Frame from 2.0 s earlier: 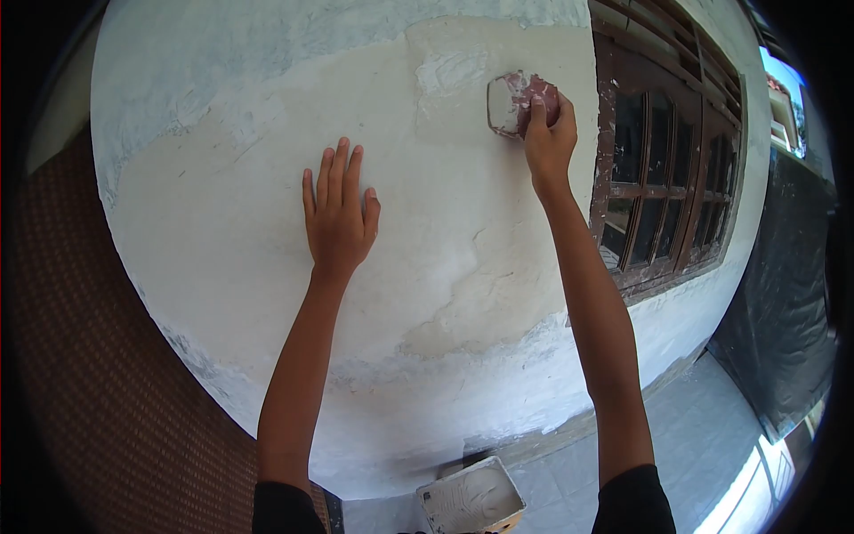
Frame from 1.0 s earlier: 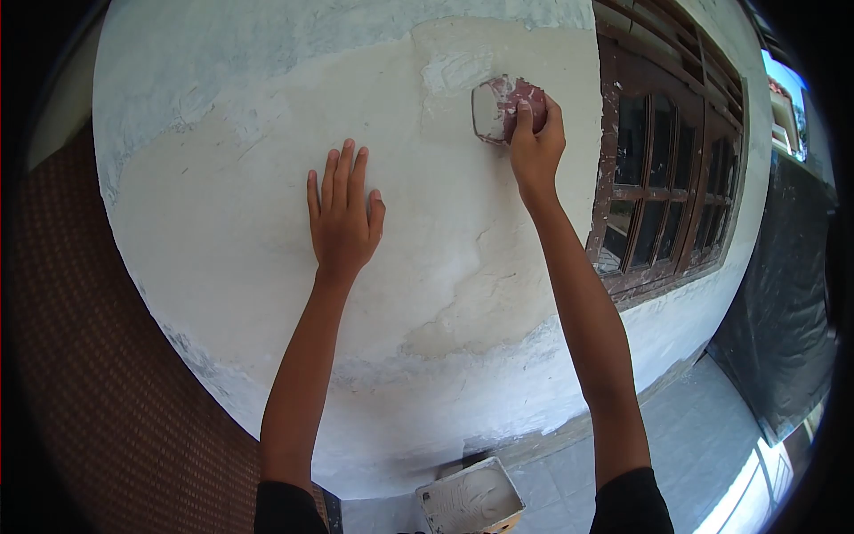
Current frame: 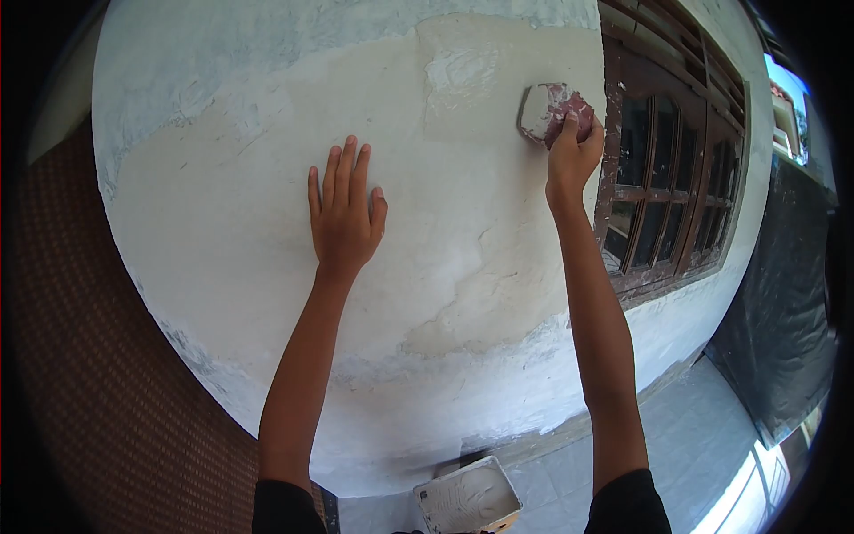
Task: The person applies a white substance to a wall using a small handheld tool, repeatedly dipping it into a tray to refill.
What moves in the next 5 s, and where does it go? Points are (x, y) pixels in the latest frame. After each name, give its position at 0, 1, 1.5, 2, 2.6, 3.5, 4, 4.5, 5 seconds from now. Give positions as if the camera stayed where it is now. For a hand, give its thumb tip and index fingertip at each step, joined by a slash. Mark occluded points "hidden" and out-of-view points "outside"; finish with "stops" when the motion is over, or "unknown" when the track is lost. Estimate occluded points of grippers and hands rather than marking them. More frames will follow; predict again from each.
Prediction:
reddish plaster-smeared scraper: (555, 115) (571, 122) (537, 97) (570, 97) (553, 104) (493, 88) (504, 90) (550, 104) (590, 125)
right hand: (568, 112)/(571, 105) (586, 119)/(589, 116) (552, 93)/(555, 84) (580, 95)/(591, 92) (563, 103)/(573, 97) (510, 81)/(520, 71) (521, 84)/(525, 74) (567, 100)/(567, 94) (608, 126)/(612, 127)

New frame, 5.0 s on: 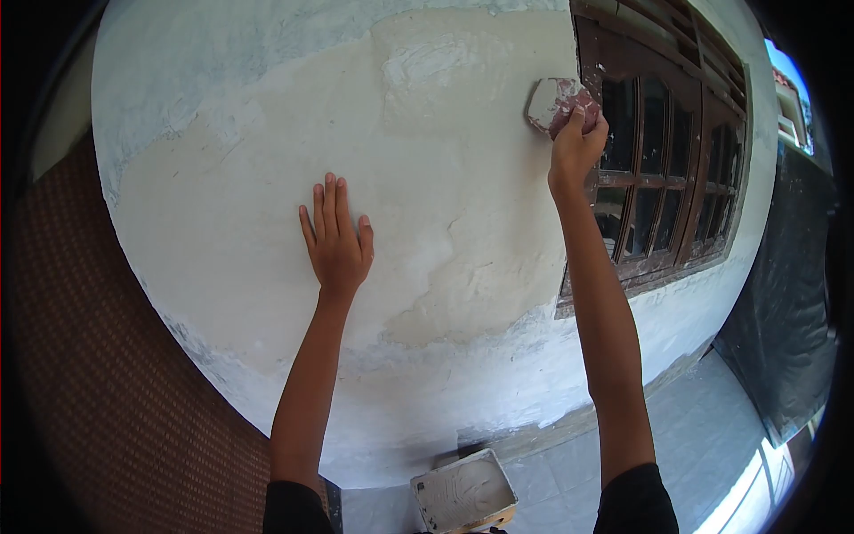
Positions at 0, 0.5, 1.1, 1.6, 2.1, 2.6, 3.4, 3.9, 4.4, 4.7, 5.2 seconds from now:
reddish plaster-smeared scraper: (562, 108) (539, 103) (510, 114) (539, 210) (475, 362) (465, 472) (477, 503) (476, 508) (469, 510) stops
left hand: (357, 219)/(340, 181) (360, 237)/(342, 201) (360, 238)/(342, 202) (362, 264)/(347, 226) (380, 390)/(375, 372) (400, 487)/(396, 480) (431, 532)/(421, 525) stops
right hand: (579, 108)/(587, 109) (551, 99)/(559, 94) (525, 111)/(538, 102) (558, 208)/(559, 199) (487, 355)/(485, 350) (472, 465)/(470, 458) (484, 500)/(477, 497) (483, 504)/(475, 502) (474, 505)/(465, 504) (467, 506)/(457, 505) (465, 505)/(459, 504)

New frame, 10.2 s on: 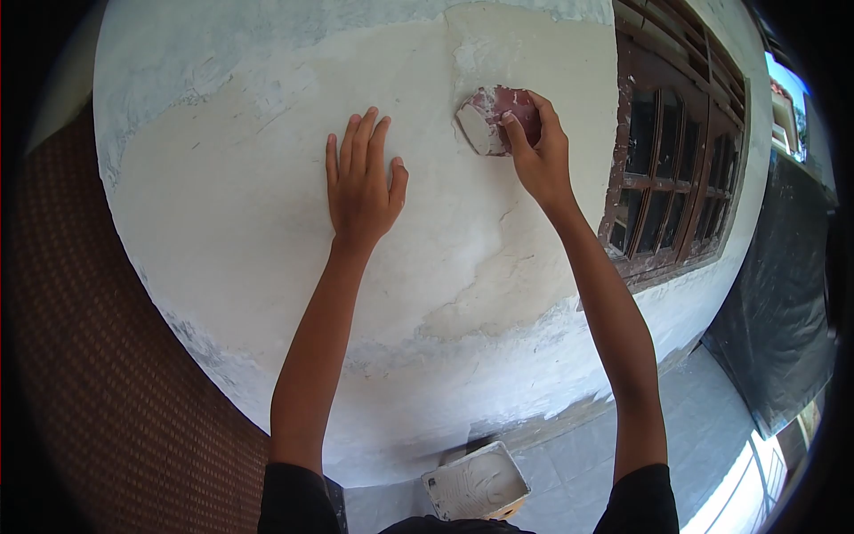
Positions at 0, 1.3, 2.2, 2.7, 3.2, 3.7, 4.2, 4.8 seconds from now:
reddish plaster-smeared scraper: (498, 121) (527, 119) (594, 97) (556, 108) (512, 126) (539, 131) (557, 117) (606, 117)
right hand: (508, 119)/(518, 95) (539, 115)/(549, 103) (598, 94)/(609, 93) (567, 104)/(577, 100) (526, 120)/(540, 107) (550, 127)/(561, 116) (568, 111)/(574, 106) (617, 116)/(627, 117)

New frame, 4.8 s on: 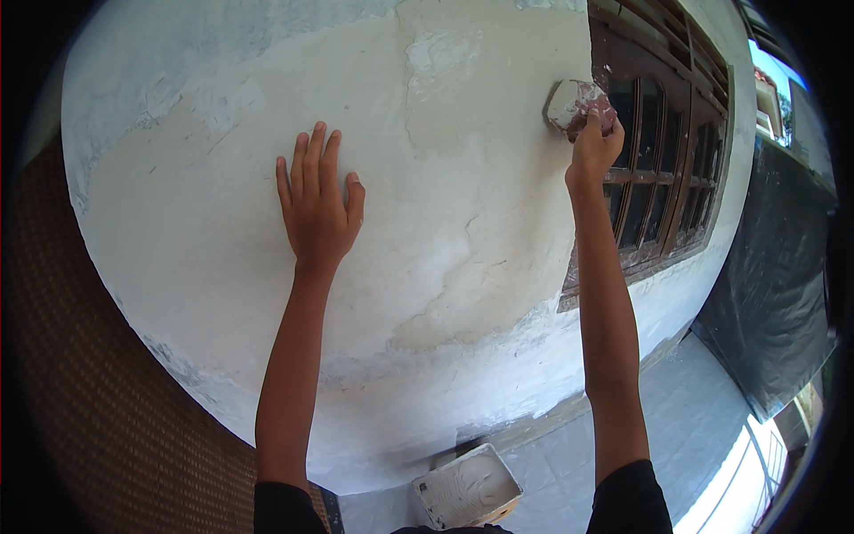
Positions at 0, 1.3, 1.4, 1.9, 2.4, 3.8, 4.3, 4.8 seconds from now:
reddish plaster-smeared scraper: (580, 109) (545, 128) (522, 130) (555, 133) (573, 122) (559, 125) (541, 117) (516, 132)
right hand: (592, 108)/(604, 109) (553, 124)/(564, 116) (535, 125)/(551, 112) (565, 128)/(575, 123) (584, 118)/(592, 115) (573, 121)/(581, 113) (553, 112)/(563, 105) (532, 127)/(544, 114)

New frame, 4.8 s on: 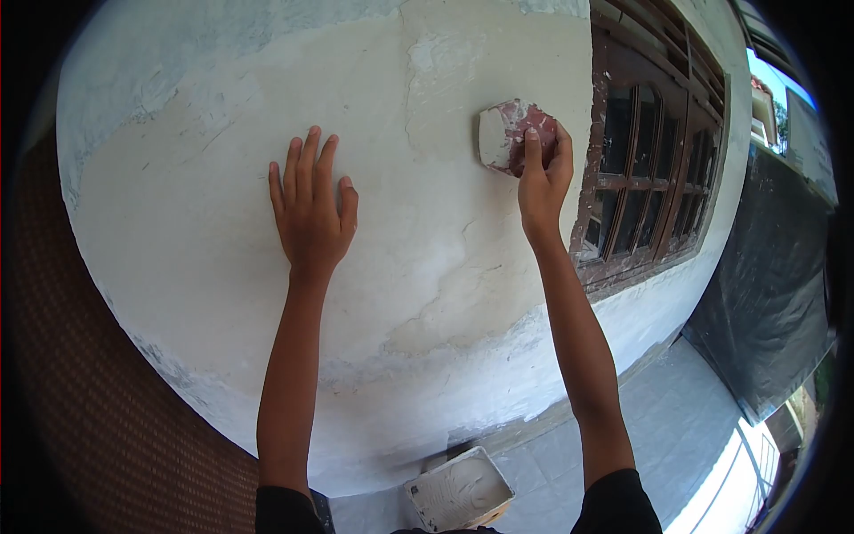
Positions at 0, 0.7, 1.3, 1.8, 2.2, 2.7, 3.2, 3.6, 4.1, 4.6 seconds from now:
reddish plaster-smeared scraper: (516, 138) (516, 150) (522, 150) (530, 145) (542, 148) (556, 140) (538, 149) (526, 148) (476, 133) (480, 118)
right hand: (532, 132)/(545, 119) (529, 145)/(541, 131) (536, 145)/(547, 131) (548, 139)/(559, 130) (554, 143)/(566, 132) (569, 138)/(574, 130) (546, 144)/(558, 133) (544, 144)/(556, 131) (488, 131)/(507, 111) (494, 110)/(508, 94)

